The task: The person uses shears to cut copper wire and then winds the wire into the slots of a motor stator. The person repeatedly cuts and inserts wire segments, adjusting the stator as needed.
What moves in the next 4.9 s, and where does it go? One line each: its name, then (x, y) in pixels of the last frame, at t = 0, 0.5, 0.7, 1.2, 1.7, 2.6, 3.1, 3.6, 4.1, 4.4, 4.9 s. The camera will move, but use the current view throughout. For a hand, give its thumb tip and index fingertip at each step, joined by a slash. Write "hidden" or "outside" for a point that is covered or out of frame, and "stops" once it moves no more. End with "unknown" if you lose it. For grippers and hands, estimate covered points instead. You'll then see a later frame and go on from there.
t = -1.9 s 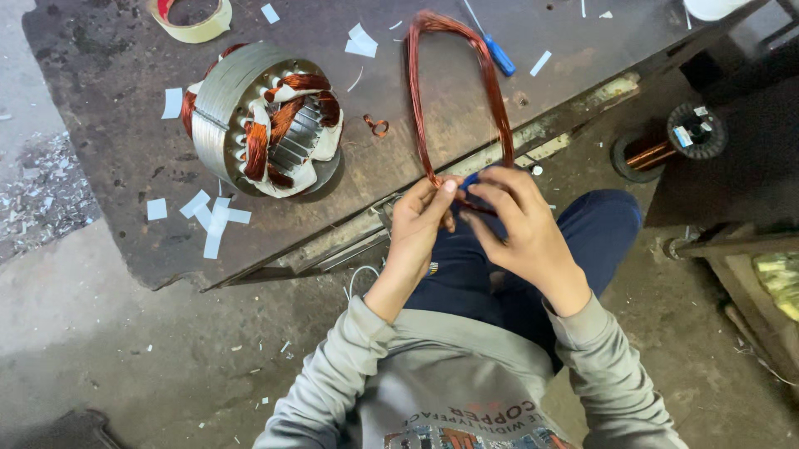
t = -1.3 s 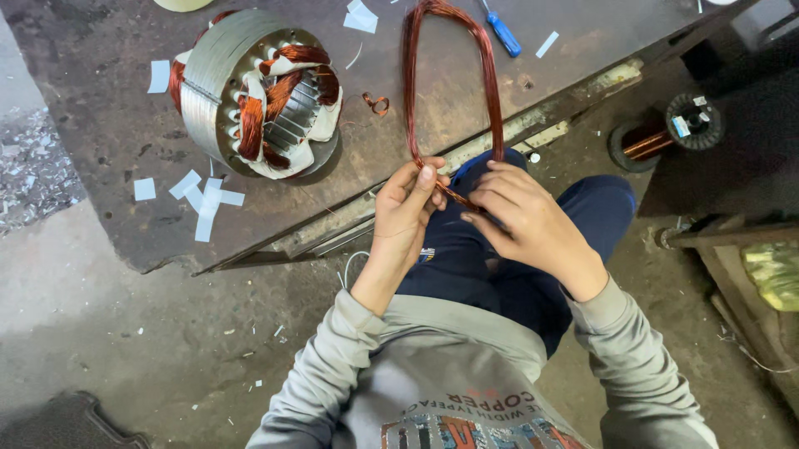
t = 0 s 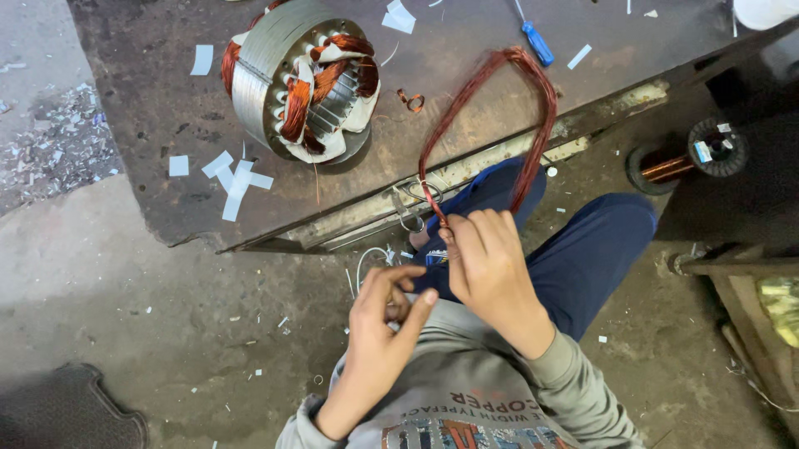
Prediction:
copper wire coil loop: (487, 140) (510, 185) (494, 228) (444, 297) (436, 289) (438, 302) (454, 271) (400, 257) (415, 250) (415, 262) (431, 242)
left hand: (430, 290)/(406, 251) (427, 242)/(435, 230) (404, 238)/(416, 254) (399, 250)/(403, 273) (382, 259)/(386, 272) (357, 254)/(358, 257) (422, 291)/(422, 256) (343, 223)/(343, 224) (356, 240)/(342, 191) (328, 219)/(316, 198) (326, 208)/(299, 194)
right hand: (448, 237)/(450, 222) (430, 278)/(432, 252) (401, 323)/(418, 272) (418, 242)/(419, 207) (526, 153)/(510, 141) (545, 310)/(553, 334) (348, 389)/(301, 362) (400, 239)/(388, 217) (347, 235)/(340, 198) (378, 245)/(350, 209) (361, 278)/(359, 247)

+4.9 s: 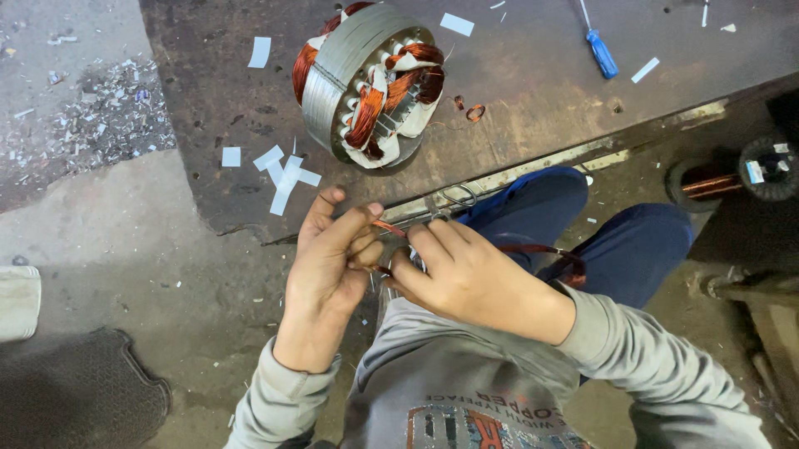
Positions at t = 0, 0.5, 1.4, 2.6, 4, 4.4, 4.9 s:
copper wire coil loop: (474, 256) (511, 220) (538, 175) (447, 203) (431, 205) (435, 207) (440, 206)
motor stator with copper windings: (370, 86) (370, 86) (372, 89) (376, 95) (372, 106) stops
left hand: (370, 212)/(345, 195) (358, 185)/(349, 179) (347, 79)/(363, 69) (356, 82)/(363, 67) (353, 98)/(362, 71) (356, 89)/(367, 55) (357, 97)/(365, 70)
right hand: (401, 285)/(403, 255) (450, 250)/(447, 233) (431, 172)/(433, 149) (430, 135)/(422, 113) (423, 159)/(413, 127) stops

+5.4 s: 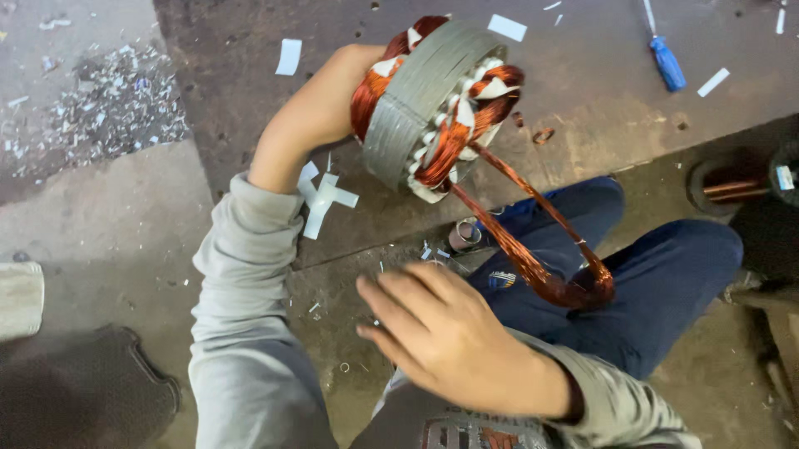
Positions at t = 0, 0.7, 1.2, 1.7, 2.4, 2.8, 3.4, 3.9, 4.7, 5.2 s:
copper wire coil loop: (522, 224) (528, 225) (509, 235) (496, 238) (507, 242) (500, 241) (500, 234) (491, 235) (504, 237) (519, 250)
motor stator with copper windings: (437, 107) (442, 107) (404, 113) (413, 114) (423, 113) (416, 112) (410, 115) (412, 120) (419, 117) (422, 114)
white insulation paper strip: (343, 197) (393, 368) (460, 249) (503, 170) (488, 152) (480, 143) (472, 141) hidden hidden hidden
left hand: (406, 103)/(416, 67) (414, 108)/(428, 57) (391, 115)/(399, 78) (397, 116)/(410, 78) (405, 112)/(417, 71) (399, 111)/(412, 71) (394, 110)/(402, 79) (393, 108)/(397, 84) (399, 110)/(406, 82) (403, 109)/(412, 81)
right hand: (379, 339)/(374, 289) (415, 365)/(401, 338) outside (512, 191)/(521, 173) (493, 192)/(485, 161) (486, 176)/(485, 149) (479, 155)/(500, 150) (484, 176)/(496, 157) (522, 200)/(500, 174) (487, 215)/(481, 205)

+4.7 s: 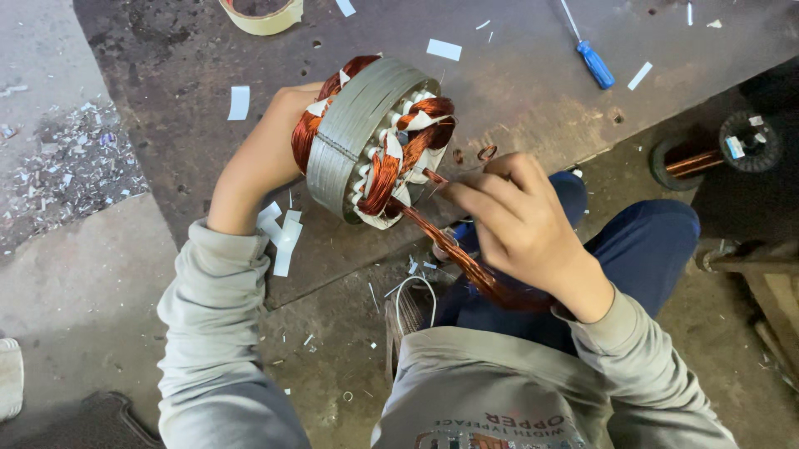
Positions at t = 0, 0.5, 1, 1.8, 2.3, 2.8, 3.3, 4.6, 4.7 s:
copper wire coil loop: (468, 243) (482, 256) (469, 247) (467, 239) (463, 258) (461, 246) stops
left hand: (353, 137)/(355, 110) (357, 135)/(361, 108) (360, 135)/(368, 104) (358, 135)/(362, 111) (360, 132)/(363, 110) (368, 128)/(376, 106) (372, 124)/(377, 104) (350, 130)/(353, 110) (348, 127)/(350, 111)
right hand: (479, 206)/(453, 186) (443, 226)/(436, 217) (450, 188)/(439, 153) (434, 171)/(439, 150) (413, 184)/(422, 159) (441, 183)/(446, 163) (446, 187)/(449, 169) (422, 170)/(451, 171) (422, 169)/(458, 168)

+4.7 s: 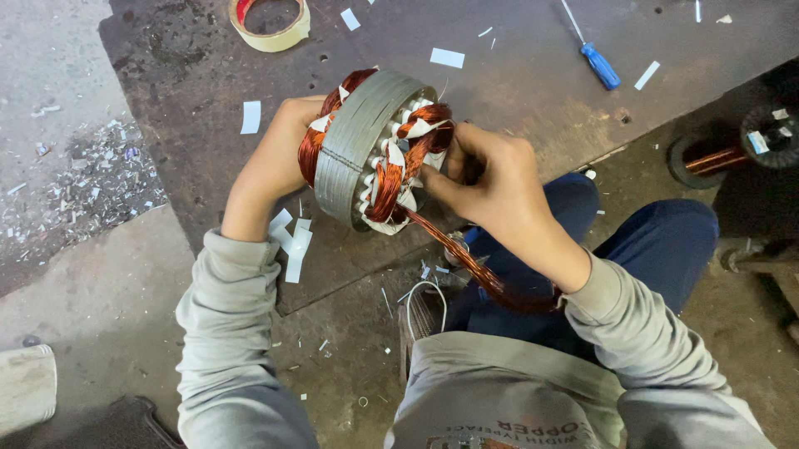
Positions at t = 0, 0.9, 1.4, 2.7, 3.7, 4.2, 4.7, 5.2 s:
copper wire coil loop: (474, 249) (482, 205) (510, 189) (512, 191) stops
motor stator with copper windings: (375, 150) (373, 150) (374, 157) (378, 155) (375, 153) (378, 153) (395, 137) (410, 129)
white insulation paper strip: (295, 267) (295, 267) (295, 267) (295, 267) (295, 267) (295, 267) (295, 267) (339, 304)
left hand: (357, 136)/(358, 120) (348, 118)/(344, 90) (334, 161)/(345, 129) (352, 150)/(356, 114) (352, 151)/(353, 114) (352, 149)/(354, 117) (353, 129)/(358, 108) (362, 126)/(370, 96)
right hand: (430, 174)/(465, 173) (463, 179)/(457, 108) (448, 215)/(435, 180) (442, 191)/(439, 164) (437, 195)/(424, 167) (443, 198)/(424, 165) (328, 336)/(311, 281) (350, 298)/(335, 285)

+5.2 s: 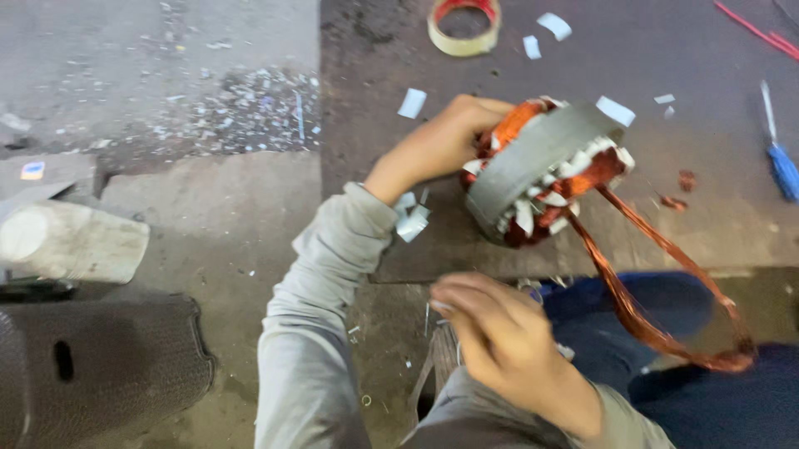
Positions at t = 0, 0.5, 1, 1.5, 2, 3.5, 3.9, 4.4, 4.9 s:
copper wire coil loop: (649, 274) (643, 251) (624, 276) (653, 273) (690, 283) (619, 261) (617, 245) (612, 257) (565, 271)
motor stator with copper windings: (547, 172) (550, 155) (502, 174) (515, 176) (531, 175) (503, 167) (505, 155) (510, 152) (517, 153)
left hand: (500, 153)/(521, 129) (511, 140)/(540, 104) (483, 156)/(492, 134) (491, 162)/(502, 137) (498, 163)/(513, 137) (489, 145)/(491, 127) (488, 145)/(501, 103) (482, 123)/(497, 95) (483, 58)/(451, 131)
right hand: (441, 305)/(437, 288) outside outside (575, 254)/(580, 220) (578, 252)/(572, 222) (591, 324)/(607, 314) (587, 330)/(616, 303) (599, 334)/(600, 311) (563, 346)/(564, 322)

